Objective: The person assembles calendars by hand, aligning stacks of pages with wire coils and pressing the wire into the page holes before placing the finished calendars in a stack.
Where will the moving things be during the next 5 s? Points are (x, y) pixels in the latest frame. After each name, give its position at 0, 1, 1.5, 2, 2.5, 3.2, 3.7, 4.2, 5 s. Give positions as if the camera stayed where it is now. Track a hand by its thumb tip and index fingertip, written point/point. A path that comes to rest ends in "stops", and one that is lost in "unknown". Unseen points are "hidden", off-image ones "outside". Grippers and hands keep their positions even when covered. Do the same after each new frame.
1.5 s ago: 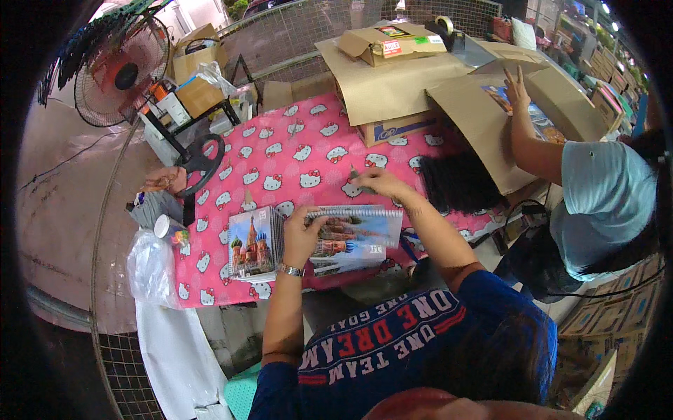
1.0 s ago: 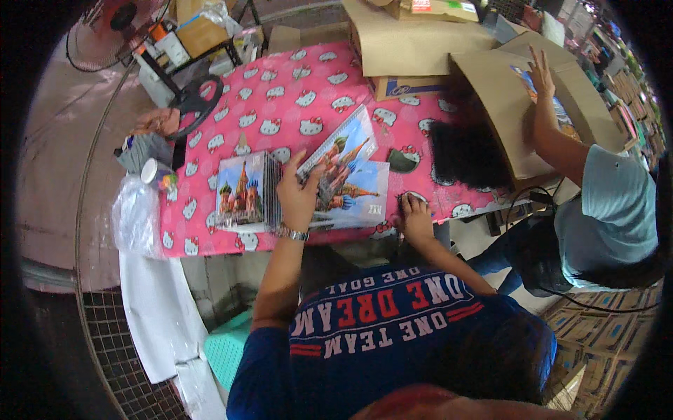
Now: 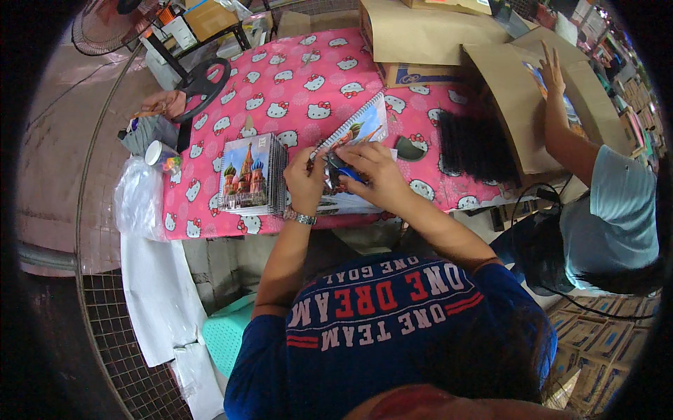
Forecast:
calendar with cathedral cover: (354, 133) (246, 159) (250, 172) stops
calendar with cathedral cover: (347, 195) (347, 195) (347, 195) (369, 164) (370, 167) (389, 166) (398, 163) (382, 159) (402, 158)
blue-handled pliers: (346, 171) (420, 195) (430, 188) stops
left hand: (322, 157)/(318, 145) (245, 121)/(244, 113) (248, 165)/(235, 149) (240, 165)/(233, 151) (327, 167)/(322, 159) (341, 174)/(332, 158) (339, 180)/(328, 159) (311, 159)/(296, 138) (370, 162)/(366, 136)
right hand: (346, 181)/(340, 153) (413, 192)/(413, 177) (444, 138)/(446, 142) (392, 166)/(405, 170) (393, 166)/(405, 166) (406, 168)/(414, 162) (395, 166)/(403, 162) (379, 156)/(385, 139) (365, 172)/(369, 150)

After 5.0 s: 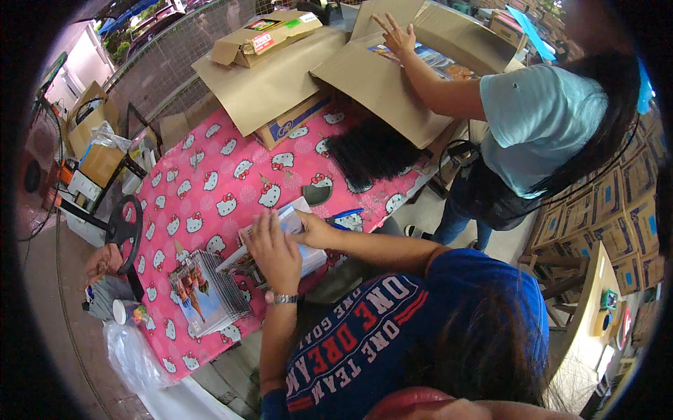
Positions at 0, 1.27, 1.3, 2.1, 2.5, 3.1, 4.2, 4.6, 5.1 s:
dark green pad: (317, 194) (317, 194) (317, 194) hidden hidden hidden (313, 198) (301, 212) (305, 227)
black wire coil: hidden (316, 176) (311, 185) (301, 209) (300, 217) (301, 220) (300, 233) (296, 230) (302, 237)
left hand: (281, 234)/(263, 215) (285, 227)/(280, 219) (286, 227)/(280, 220) (288, 228)/(281, 222) (288, 230)/(282, 223) (292, 232)/(287, 221) (297, 240)/(290, 233) (297, 240)/(278, 235) (305, 244)/(286, 237)
right hand: (287, 240)/(279, 219) (317, 180)/(308, 169) (315, 191)/(305, 181) (309, 207)/(290, 207) (313, 212)/(295, 213) (303, 222)/(295, 213) (314, 210)/(311, 191) (310, 214)/(281, 205) (322, 227)/(296, 227)

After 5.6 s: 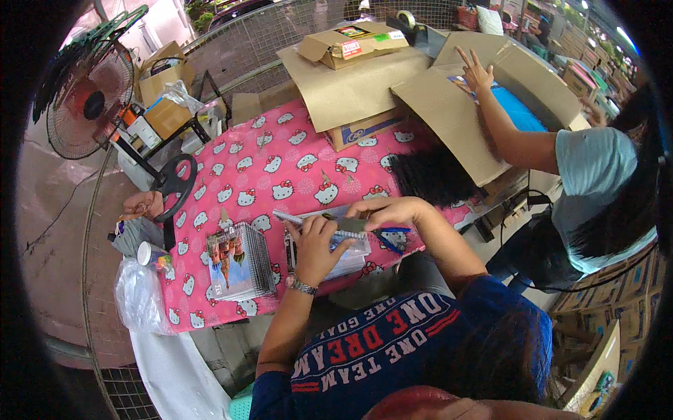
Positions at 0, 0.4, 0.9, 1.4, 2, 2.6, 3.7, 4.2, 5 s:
calendar with cathedral cover: (319, 230) (325, 231) (325, 232) (326, 235) (340, 239) (334, 238) (336, 231) (335, 226) (340, 233)
dark green pad: (351, 225) (350, 222) (344, 221) (340, 213) (328, 219) (322, 212) hidden (376, 198) (309, 210)
black wire coil: (347, 235) (349, 234) (342, 234) (341, 232) (348, 233) (340, 232) (330, 215) (335, 210) (339, 222)
left hand: (351, 242)/(336, 229) (347, 240)/(331, 227) (339, 241)/(322, 219) (335, 240)/(317, 224) (324, 233)/(307, 222) (307, 230)/(298, 217) (310, 220)/(300, 216) (308, 222)/(301, 214) (314, 224)/(304, 214)
right hand: (373, 227)/(349, 218) (366, 228)/(342, 220) (355, 224)/(332, 216) (355, 219)/(328, 214) (338, 217)/(317, 211) (328, 214)/(308, 211) (327, 218)/(329, 204) (342, 188)/(350, 189) (317, 211)/(313, 210)

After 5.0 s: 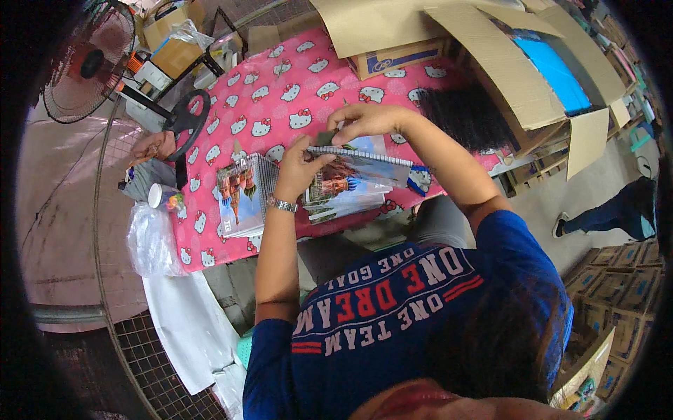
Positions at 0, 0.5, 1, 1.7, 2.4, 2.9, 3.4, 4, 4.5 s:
calendar with cathedral cover: (360, 167) (341, 139) (341, 140) (341, 139) (231, 189) (240, 194) stops
calendar with cathedral cover: (343, 186) (343, 186) (343, 186) (343, 186) (343, 186) (343, 186) (343, 186) (341, 162) (344, 163)
blue-handled pliers: (416, 180) (416, 180) (403, 157) (322, 171) (411, 173) (417, 180) stops
dark green pad: (326, 140) (395, 137) stops
black wire coil: (360, 154) (333, 125) (335, 121) (335, 121) hidden hidden hidden hidden hidden
black wire coil: hidden hidden hidden hidden hidden hidden hidden (430, 136) (382, 141)
left hand: (331, 156)/(321, 144) (310, 151)/(305, 147) (312, 149)/(305, 143) (304, 159)/(303, 148) (219, 219)/(216, 216) (225, 225)/(217, 221) (294, 159)/(294, 149) (328, 143)/(327, 131) (342, 151)/(346, 140)
right hand: (335, 141)/(331, 140) (394, 150)/(399, 133) (396, 164)/(399, 143) (332, 180)/(324, 150) (410, 173)/(412, 159) (459, 112)/(465, 106) (459, 102)/(459, 94) (427, 151)/(422, 127) (389, 146)/(381, 134)

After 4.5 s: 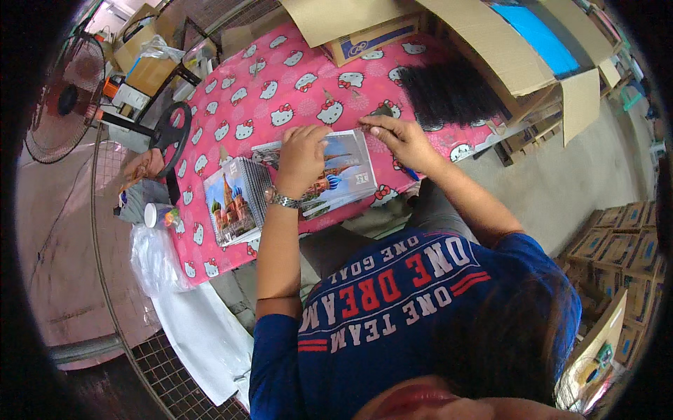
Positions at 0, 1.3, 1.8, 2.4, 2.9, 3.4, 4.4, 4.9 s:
calendar with cathedral cover: (325, 157) (363, 156) (352, 159) (353, 158) (352, 158) (344, 163) (336, 160) (333, 161)
dark green pad: (381, 113) (375, 120) (355, 138) (356, 141) (345, 143) (332, 136) (307, 135) (302, 135)
black wire coil: (365, 127) (360, 151) (353, 155) (353, 157) (353, 158) (346, 155) (330, 151) (333, 146)
left hand: (326, 143)/(328, 131) (346, 150)/(342, 138) (341, 160)/(326, 151) (346, 164)/(329, 147) (342, 164)/(324, 142) (328, 161)/(309, 146) (295, 155)/(287, 142) (303, 150)/(295, 143)
right hand: (373, 132)/(363, 121) (363, 118)/(367, 101) (356, 139)/(343, 137) (360, 149)/(341, 145) (351, 147)/(334, 142) (340, 136)/(321, 136) (316, 137)/(299, 135) (314, 134)/(300, 133)

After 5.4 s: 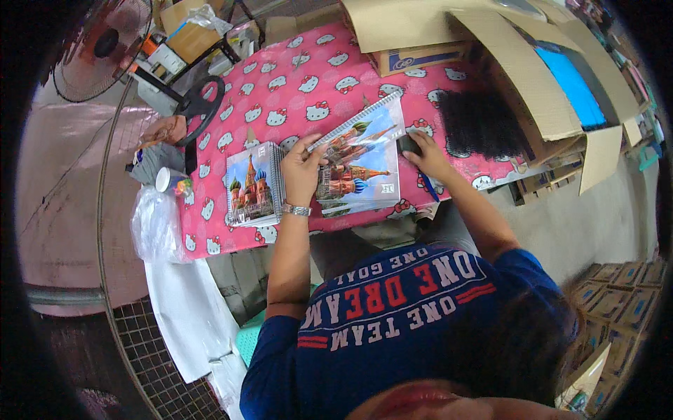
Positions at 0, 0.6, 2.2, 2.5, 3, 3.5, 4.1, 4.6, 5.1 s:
calendar with cathedral cover: (361, 138) (360, 135) (250, 182) stops
calendar with cathedral cover: (357, 176) (357, 176) (357, 176) (357, 176) (360, 172) (359, 164) (354, 166) (362, 163) (364, 170)
blue-handled pliers: (428, 184) (402, 159) (428, 187) stops
dark green pad: (408, 145) (434, 147) (434, 147) (434, 147) (434, 147) (434, 147) (434, 147) (434, 147) (430, 141)
black wire coil: hidden hidden hidden hidden hidden (409, 140) (391, 152) (394, 156) (388, 169)
left hand: (325, 144)/(319, 135) (326, 143)/(321, 137) (249, 177)/(240, 164) (247, 184)/(235, 171) (360, 147)/(359, 138) (347, 149)/(347, 140) (375, 162)/(369, 152) (380, 169)/(381, 155) (379, 172)/(374, 163)
right hand: (407, 154)/(414, 133) (400, 173)/(401, 145) (476, 118)/(487, 111) (478, 113)/(480, 109) (483, 99)/(486, 91) (416, 149)/(407, 134) (403, 159)/(396, 148) (397, 168)/(394, 149) (419, 147)/(424, 144)

